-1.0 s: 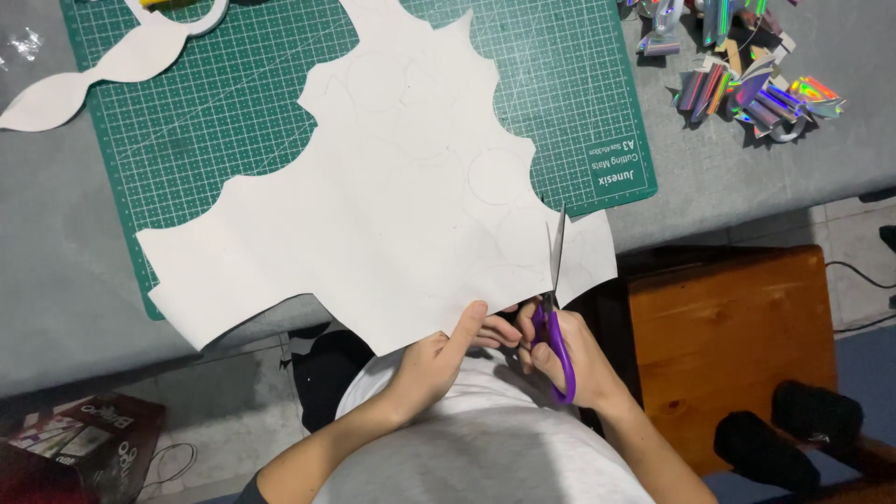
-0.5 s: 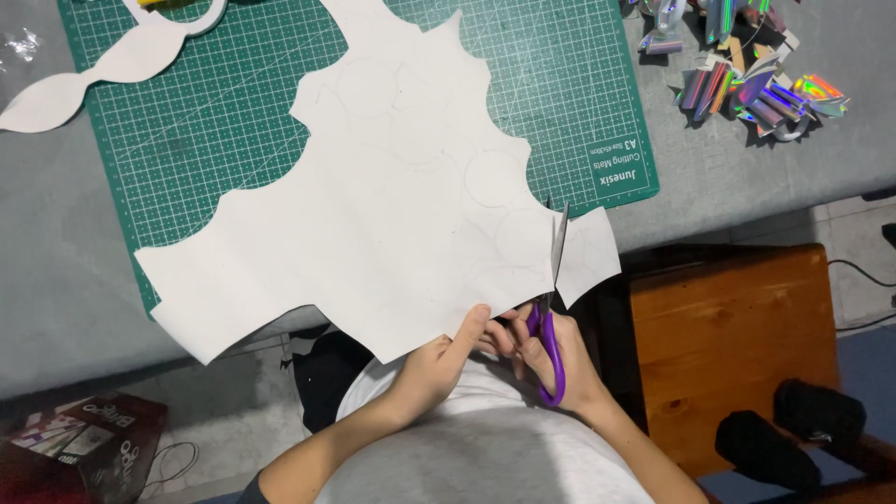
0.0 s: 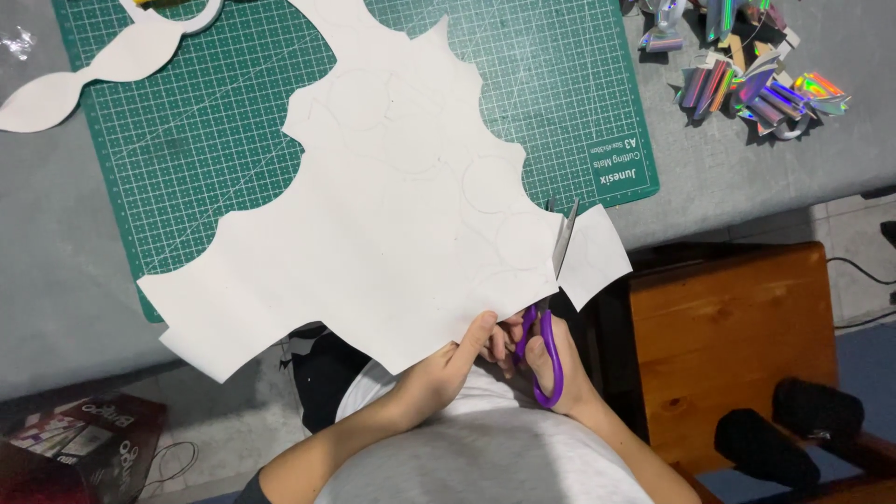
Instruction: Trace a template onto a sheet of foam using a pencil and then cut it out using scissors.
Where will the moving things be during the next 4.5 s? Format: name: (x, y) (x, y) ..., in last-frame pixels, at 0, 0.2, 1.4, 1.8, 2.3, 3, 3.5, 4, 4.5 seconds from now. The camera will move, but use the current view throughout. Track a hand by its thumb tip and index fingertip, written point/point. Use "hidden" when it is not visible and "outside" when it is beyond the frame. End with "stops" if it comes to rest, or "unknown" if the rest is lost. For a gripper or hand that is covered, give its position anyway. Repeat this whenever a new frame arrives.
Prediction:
purple-handled scissors: (547, 304) (546, 303) (553, 258) (555, 255) (691, 206) (566, 245) (515, 280) (436, 339) (437, 334)
large white foam sheet: (388, 217) (388, 217) (368, 199) (368, 203) (356, 194) (301, 184) stops
small white foam piece with traced outline: (595, 255) (589, 251) (582, 205) (583, 207) (583, 208) (451, 263) (400, 260) (375, 250) (375, 249)
left hand: (486, 316)/(498, 362) (489, 313)/(503, 364) (477, 293)/(509, 332) (475, 295)/(512, 323) (451, 298)/(487, 329) (451, 315)/(443, 279) (400, 305)/(401, 274) (382, 300)/(387, 271) (380, 302)/(387, 280)
right hand: (535, 345)/(512, 351) (534, 336)/(504, 346) (528, 292)/(525, 310) (539, 284)/(533, 306) (608, 233)/(656, 231) (480, 291)/(528, 287) (462, 328)/(480, 313) (404, 438)/(426, 358) (406, 427)/(432, 358)

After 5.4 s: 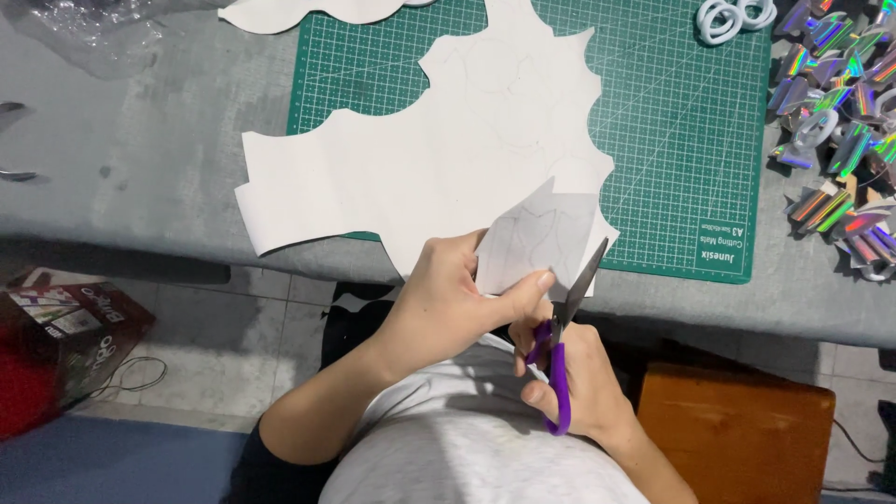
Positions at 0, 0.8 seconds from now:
right hand: (526, 391)/(517, 337) (525, 397)/(544, 370)

